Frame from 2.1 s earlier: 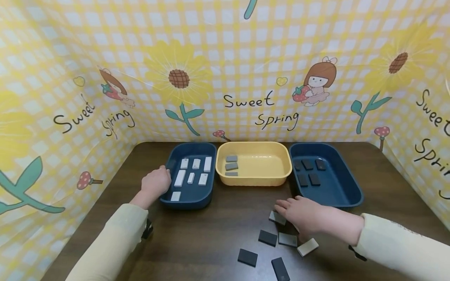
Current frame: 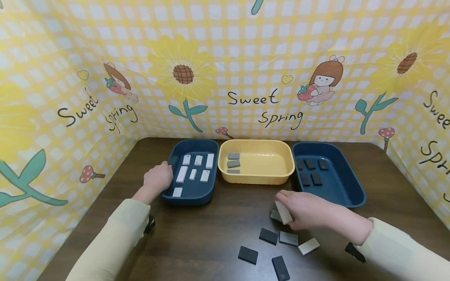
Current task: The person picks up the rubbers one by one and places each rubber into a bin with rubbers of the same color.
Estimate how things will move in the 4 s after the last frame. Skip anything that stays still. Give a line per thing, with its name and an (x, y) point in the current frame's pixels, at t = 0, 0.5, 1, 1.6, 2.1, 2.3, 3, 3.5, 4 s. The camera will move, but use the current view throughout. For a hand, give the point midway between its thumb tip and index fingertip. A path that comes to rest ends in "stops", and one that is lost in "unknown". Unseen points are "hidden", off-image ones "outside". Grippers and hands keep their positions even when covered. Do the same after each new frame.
long white rubber: (283, 212) (246, 193) (214, 182) (194, 182) (189, 191) (190, 192) (189, 193) (189, 194) (191, 190)
right hand: (273, 212) (236, 193) (204, 182) (184, 181) (182, 189) (183, 190) (180, 190) (180, 188) (194, 188)

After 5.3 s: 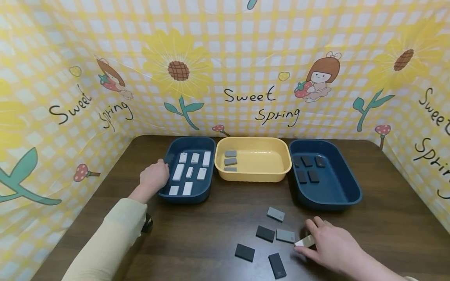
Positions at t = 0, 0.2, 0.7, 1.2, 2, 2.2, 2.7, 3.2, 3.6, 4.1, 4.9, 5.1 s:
white rubber: (305, 243) (304, 244) (303, 244) (302, 233) (252, 199) (239, 188) (214, 176) (197, 180) (196, 186) (196, 189) stops
right hand: (290, 238) (289, 242) (291, 243) (288, 230) (241, 197) (227, 189) (203, 175) (186, 177) (187, 184) (188, 186) (187, 179) (191, 177)

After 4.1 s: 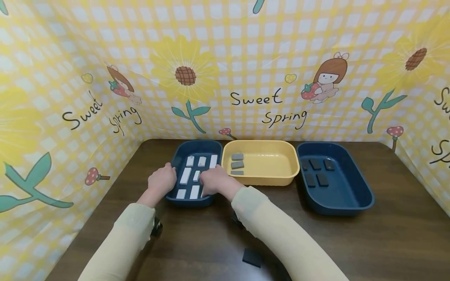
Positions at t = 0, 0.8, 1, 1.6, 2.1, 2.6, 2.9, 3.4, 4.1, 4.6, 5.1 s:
gray rubber: (283, 219) (283, 219) (283, 219) (283, 219) (283, 219) (283, 219) (282, 217) (279, 217) (263, 180) (252, 156) (253, 166)
left hand: (165, 168) (165, 168) (165, 168) (165, 168) (165, 168) (165, 167) (165, 168) (164, 166) (216, 171) (221, 175) (221, 175)
right hand: (195, 189) (193, 182) (198, 180) (223, 189) (260, 195) (273, 215) (274, 219) (272, 218) (253, 181) (243, 157) (245, 166)

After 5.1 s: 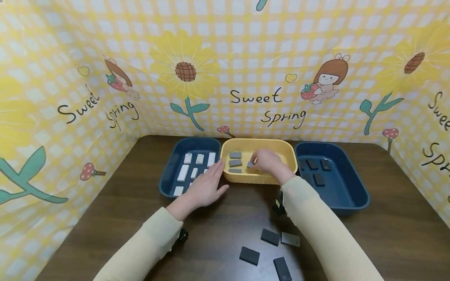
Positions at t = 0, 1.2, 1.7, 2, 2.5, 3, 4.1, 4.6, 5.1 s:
gray rubber: (290, 239) (290, 239) (290, 239) (290, 239) (290, 239) (290, 239) (289, 237) (289, 237) (286, 223)
right hand: (244, 165) (246, 171) (246, 161) (247, 164) (263, 203) (282, 229) (282, 237) (283, 237) (280, 225)

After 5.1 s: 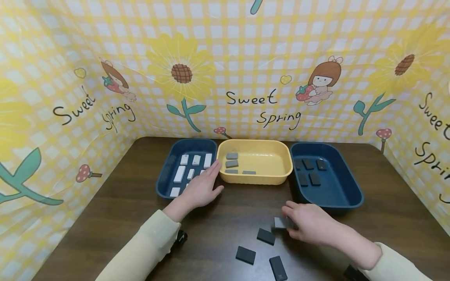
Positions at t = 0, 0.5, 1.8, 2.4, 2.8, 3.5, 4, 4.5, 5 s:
gray rubber: (281, 223) (258, 195) (249, 159) (247, 164) stops
right hand: (276, 224) (251, 197) (243, 162) (241, 164) (242, 162) (234, 180) (254, 219) (263, 236) (258, 236)

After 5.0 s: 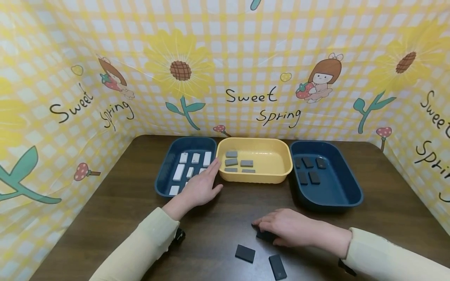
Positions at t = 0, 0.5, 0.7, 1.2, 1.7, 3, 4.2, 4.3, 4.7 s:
black rubber: (265, 235) (265, 235) (266, 235) (266, 234) (280, 219) (331, 181) (327, 178) stops
right hand: (257, 235) (257, 236) (257, 236) (257, 236) (271, 220) (319, 183) (314, 179) (311, 181) (284, 207)

